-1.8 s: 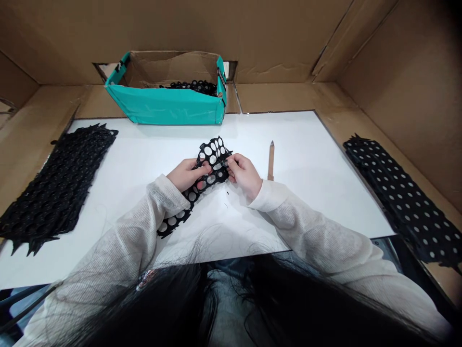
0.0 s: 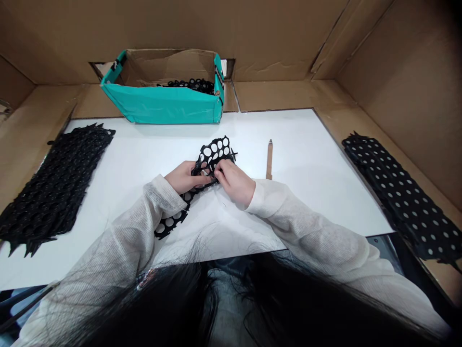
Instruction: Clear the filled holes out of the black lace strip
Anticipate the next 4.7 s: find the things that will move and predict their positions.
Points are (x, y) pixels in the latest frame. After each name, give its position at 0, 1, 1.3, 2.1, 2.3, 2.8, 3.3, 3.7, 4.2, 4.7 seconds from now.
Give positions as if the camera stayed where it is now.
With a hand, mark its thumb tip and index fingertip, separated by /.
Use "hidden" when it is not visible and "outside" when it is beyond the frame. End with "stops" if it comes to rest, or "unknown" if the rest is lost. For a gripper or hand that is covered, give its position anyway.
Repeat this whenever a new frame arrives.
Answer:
black perforated lace strip: (201, 179) (202, 177) (202, 178) (200, 181) (200, 181) (202, 180) (197, 179) (200, 185) (200, 182) (189, 168)
handful of black rubber rings: hidden (239, 160) (237, 165) (238, 159) (239, 158) (239, 154) (247, 157) (245, 152) (243, 148) (221, 170)
left hand: (215, 181)/(205, 178) (214, 170)/(206, 173) (213, 172)/(205, 173) (215, 175)/(213, 171) (214, 173)/(211, 172) (215, 179)/(205, 183) (213, 167)/(205, 170) (217, 171)/(212, 174) (206, 162)/(202, 169) (187, 152)/(180, 151)
right hand: (215, 171)/(216, 174) (235, 152)/(237, 153) (232, 159)/(229, 157) (221, 163)/(222, 168) (228, 155)/(229, 162) (240, 151)/(239, 150) (244, 144)/(245, 154) (212, 176)/(218, 180) (245, 147)/(245, 153) (221, 170)/(223, 171)

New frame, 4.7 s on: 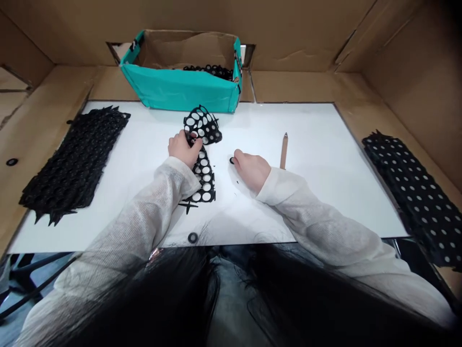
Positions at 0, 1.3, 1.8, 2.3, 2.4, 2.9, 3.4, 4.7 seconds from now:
black perforated lace strip: (201, 156) (197, 156) (196, 159) (198, 160) (198, 162) (205, 171) (204, 173) (201, 172)
left hand: (200, 139)/(193, 138) (194, 136)/(188, 136) (191, 138)/(186, 135) (189, 144)/(191, 134) (191, 142)/(192, 134) (218, 152)/(219, 151) (214, 158)/(213, 155) (208, 158)/(210, 144)
right hand: (233, 160)/(235, 161) (200, 227)/(190, 223) (204, 191)/(204, 190) (191, 24)/(201, 28) (197, 35)/(204, 36) (231, 159)/(231, 154) (226, 166)/(225, 156) (249, 142)/(252, 148)

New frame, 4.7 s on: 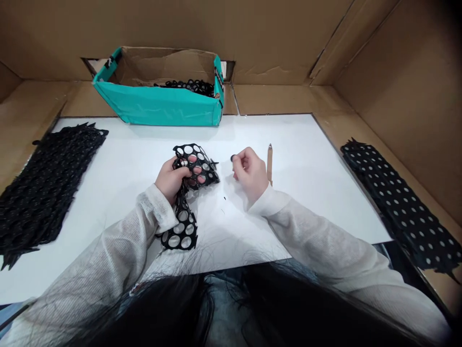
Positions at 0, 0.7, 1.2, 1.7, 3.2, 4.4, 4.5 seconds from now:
handful of black rubber rings: (234, 158) (228, 166) (224, 171) hidden hidden (232, 161) (226, 176)
left hand: (192, 175)/(194, 160) (198, 177)/(199, 162) (196, 180)/(197, 164) (194, 179)/(194, 164) (211, 178)/(199, 169) (207, 175)/(198, 169) (208, 174)/(198, 169)
right hand: (234, 157)/(237, 162) (212, 178)/(210, 176) (228, 167)/(221, 164) unknown

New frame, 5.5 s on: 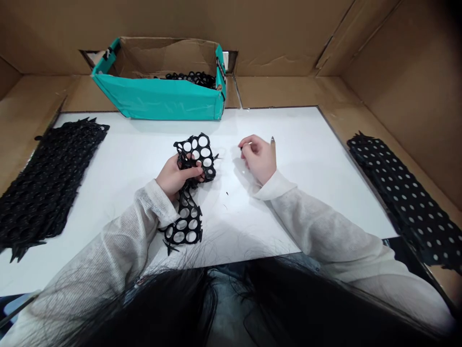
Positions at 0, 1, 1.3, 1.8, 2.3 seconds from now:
black perforated lace strip: (189, 189) (191, 186) (187, 180) (178, 175) (182, 150)
handful of black rubber rings: (244, 148) (246, 99) (247, 80) hidden hidden
left hand: (209, 171)/(198, 162) (209, 167)/(199, 161) (196, 154)/(199, 151) (180, 143)/(191, 139) (179, 168)/(184, 171)
right hand: (241, 149)/(236, 151) (233, 138)/(233, 143) (248, 67)/(249, 70) (184, 69)/(189, 76) (194, 99)/(207, 103)

